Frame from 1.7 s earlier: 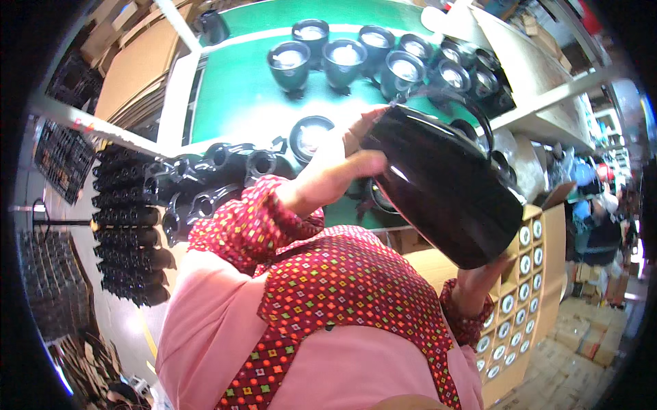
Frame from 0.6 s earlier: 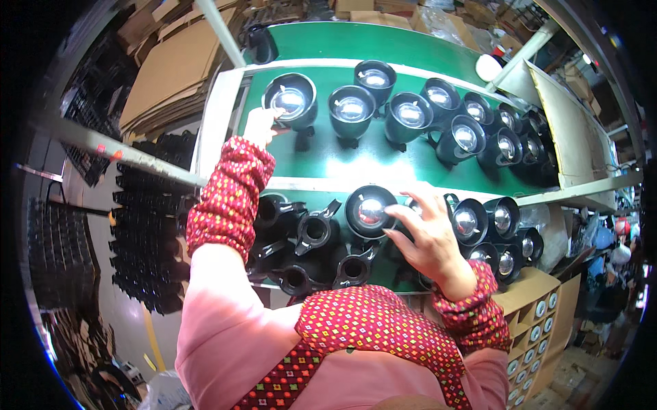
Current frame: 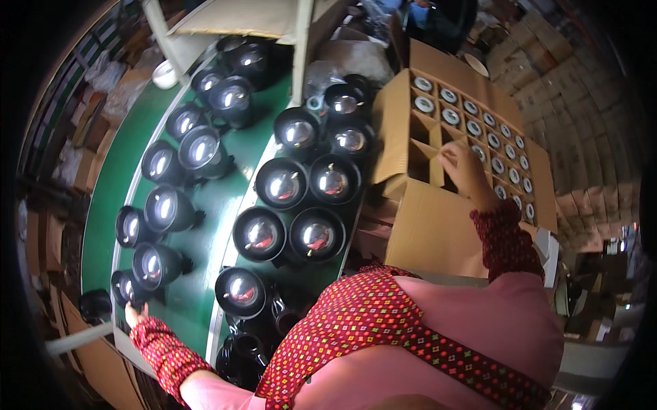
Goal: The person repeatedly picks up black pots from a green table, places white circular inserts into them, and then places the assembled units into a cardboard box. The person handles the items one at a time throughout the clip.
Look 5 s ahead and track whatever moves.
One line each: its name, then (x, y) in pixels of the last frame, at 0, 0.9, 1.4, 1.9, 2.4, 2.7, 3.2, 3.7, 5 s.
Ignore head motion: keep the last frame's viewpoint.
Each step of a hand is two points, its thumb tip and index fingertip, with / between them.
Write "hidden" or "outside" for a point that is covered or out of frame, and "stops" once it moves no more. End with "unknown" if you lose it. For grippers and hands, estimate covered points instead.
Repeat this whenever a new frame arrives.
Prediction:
black plastic pot with handle: (243, 345) (243, 345) (243, 345) (243, 345) (229, 358) (258, 401) (324, 265) (315, 258) (154, 309)
silver glass liner with white rim: hidden (468, 106) (387, 235) (332, 238) (326, 233) (317, 247) (321, 238) hidden hidden
left hand: (132, 297)/(133, 296) (263, 264)/(247, 239) (391, 270)/(353, 217) (276, 314)/(235, 314) (231, 358)/(220, 365) outside/(228, 408) (350, 326)/(272, 309) (309, 316)/(241, 286) (175, 307)/(163, 306)
right hand: (439, 162)/(444, 157) (472, 102)/(479, 103) (401, 240)/(392, 188) (342, 266)/(313, 233) (342, 213)/(311, 236) (339, 225)/(313, 244) (361, 264)/(342, 229) (365, 210)/(334, 191) (305, 276)/(291, 272)

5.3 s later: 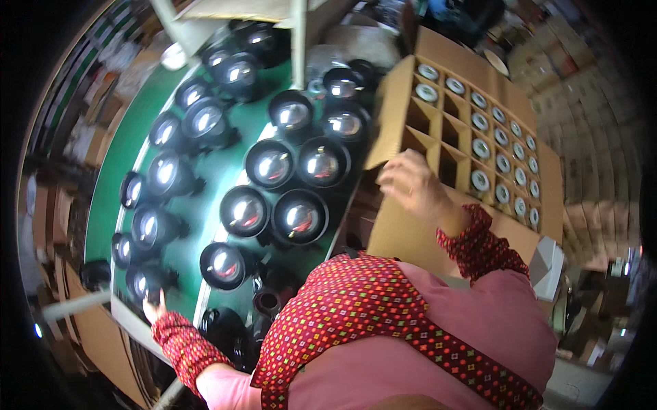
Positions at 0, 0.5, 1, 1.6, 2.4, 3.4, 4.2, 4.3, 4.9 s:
black plastic pot with handle: (149, 283) (158, 269) stops
black plastic pot with handle: (273, 293) (273, 293) (273, 293) (273, 293) (250, 315) (318, 228) (265, 248) (237, 264) (171, 331)
silver glass liner with white rim: (480, 149) (480, 149) (461, 138) (325, 247) (345, 197) (322, 207) hidden hidden hidden
left hand: (153, 285)/(153, 282) (150, 265)/(148, 262) (325, 232)/(292, 181) (340, 289)/(266, 264) (248, 343)/(226, 333) (326, 286)/(246, 257) (245, 315)/(204, 270) (217, 314)/(204, 271) (190, 350)/(177, 335)
right hand: (387, 188)/(389, 179) (477, 154)/(482, 155) (488, 146)/(490, 134) (324, 261)/(303, 211) (368, 176)/(336, 184) (355, 205)/(337, 203) (311, 184)/(296, 170) (277, 252)/(260, 211) (197, 329)/(194, 330)

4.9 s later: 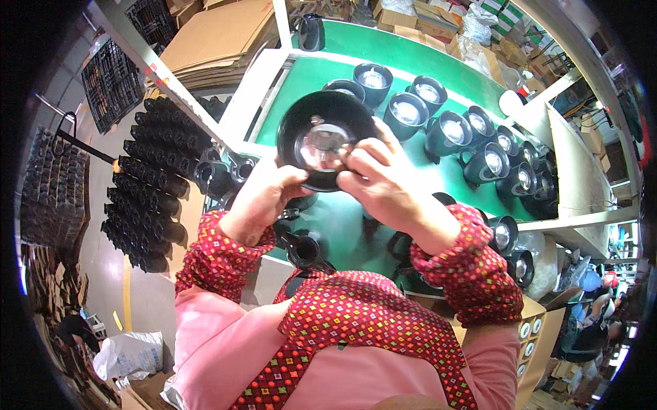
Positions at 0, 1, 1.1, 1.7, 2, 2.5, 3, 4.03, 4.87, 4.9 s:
black plastic pot with handle: (326, 140) (311, 75) (306, 71) (323, 67) (333, 73) stops
black plastic pot with handle: (306, 249) (306, 249) (306, 249) (306, 249) (306, 249) hidden hidden (342, 238) (457, 296) (457, 294)
silver glass liner with white rim: hidden hidden hidden (464, 391) (462, 389) (505, 397) (499, 327) (436, 287) (441, 282) (442, 280)
left hand: (304, 169)/(315, 147) (298, 87)/(295, 81) (296, 91)/(297, 77) (317, 54)/(314, 53) (400, 116)/(403, 104) (477, 319)/(503, 310) (475, 353)/(523, 302) (313, 248)/(306, 219) (448, 325)/(476, 277) (449, 325)/(477, 272)
right hand: (351, 187)/(351, 184) (464, 314)/(468, 311) (463, 317)/(467, 314) (486, 380)/(492, 383) (451, 388)/(453, 394) (498, 403)/(501, 407) (495, 334)/(518, 313) (466, 301)/(450, 284) (462, 308)/(451, 289) (462, 308)/(451, 290)

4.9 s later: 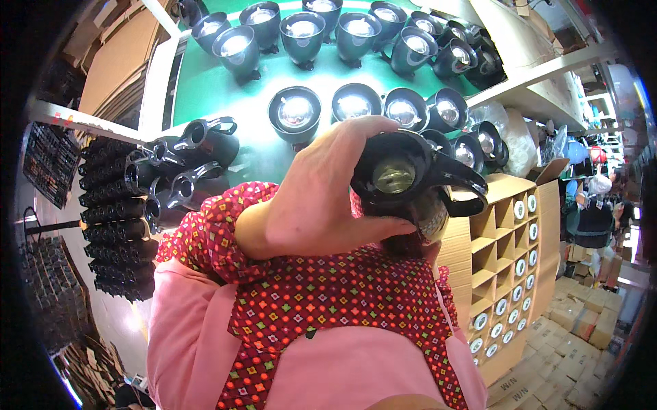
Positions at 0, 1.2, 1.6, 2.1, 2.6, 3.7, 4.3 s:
black plastic pot with handle: (402, 182) (350, 90) (219, 94) (186, 68) (195, 71) (235, 54) (235, 54)
left hand: (396, 223)/(397, 136) (268, 102)/(303, 93) (209, 126)/(220, 102) (183, 81)/(184, 79) (180, 78)/(188, 77) (488, 154)/(495, 143) (474, 151)/(481, 139)
right hand: (432, 202)/(412, 185) (364, 162)/(373, 152) (265, 135)/(253, 126) (308, 159)/(291, 137) (433, 209)/(443, 191) (526, 204)/(537, 198) (490, 149)/(489, 157)

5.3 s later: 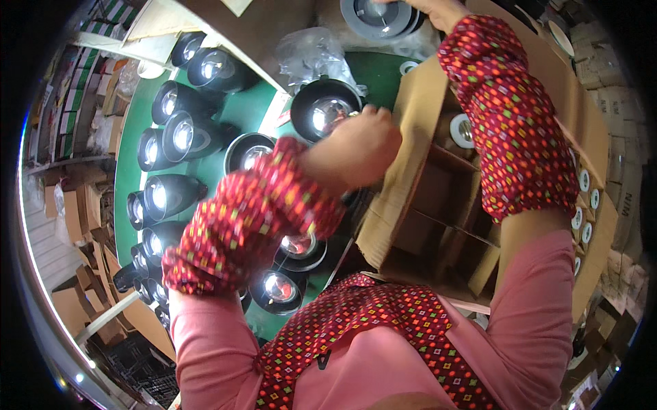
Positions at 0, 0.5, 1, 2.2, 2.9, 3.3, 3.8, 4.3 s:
stack of black round lids: (382, 16) (567, 164) (545, 244) (531, 245) (530, 246) (530, 244) (524, 239) (466, 216)
black round lid: hidden hidden hidden hidden hidden hidden (349, 35) (441, 199)
left hand: (379, 154)/(374, 147) (382, 90)/(379, 92) (366, 82)/(362, 83) (368, 78)/(363, 79) (360, 80)/(356, 80) (353, 76)/(345, 76) (342, 33)/(329, 35) (397, 192)/(410, 161)
right hand: (378, 1)/outside (591, 194)/(585, 167) (562, 273)/(552, 245) (551, 271)/(538, 244) (549, 273)/(542, 244) (548, 275)/(542, 246) (540, 263)/(537, 237) (494, 216)/(473, 197)

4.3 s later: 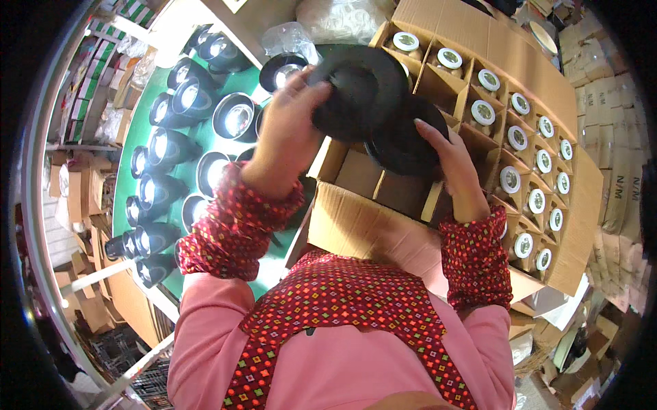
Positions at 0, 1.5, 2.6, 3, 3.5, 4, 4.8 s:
black plastic pot with handle: hidden (212, 332) hidden hidden (196, 353) (222, 328) (207, 342)
silver glass liner with white rim: (523, 245) hidden (485, 252) (279, 353) (242, 282) (273, 257) (284, 302)
stack of black round lids: (409, 136) (386, 158) stops
black round lid: (358, 92) hidden (387, 144) stops
left hand: (321, 86)/(332, 69) (228, 320)/(209, 327) (233, 271)/(225, 252) (316, 325)/(292, 284) (257, 316)/(191, 286) (236, 326)/(222, 329) (234, 354)/(206, 338)
right hand: (425, 119)/(412, 120) (215, 278)/(211, 272) (492, 244)/(502, 245) (335, 326)/(346, 300) (262, 287)/(259, 228) (312, 240)/(292, 223) (307, 291)/(303, 263)

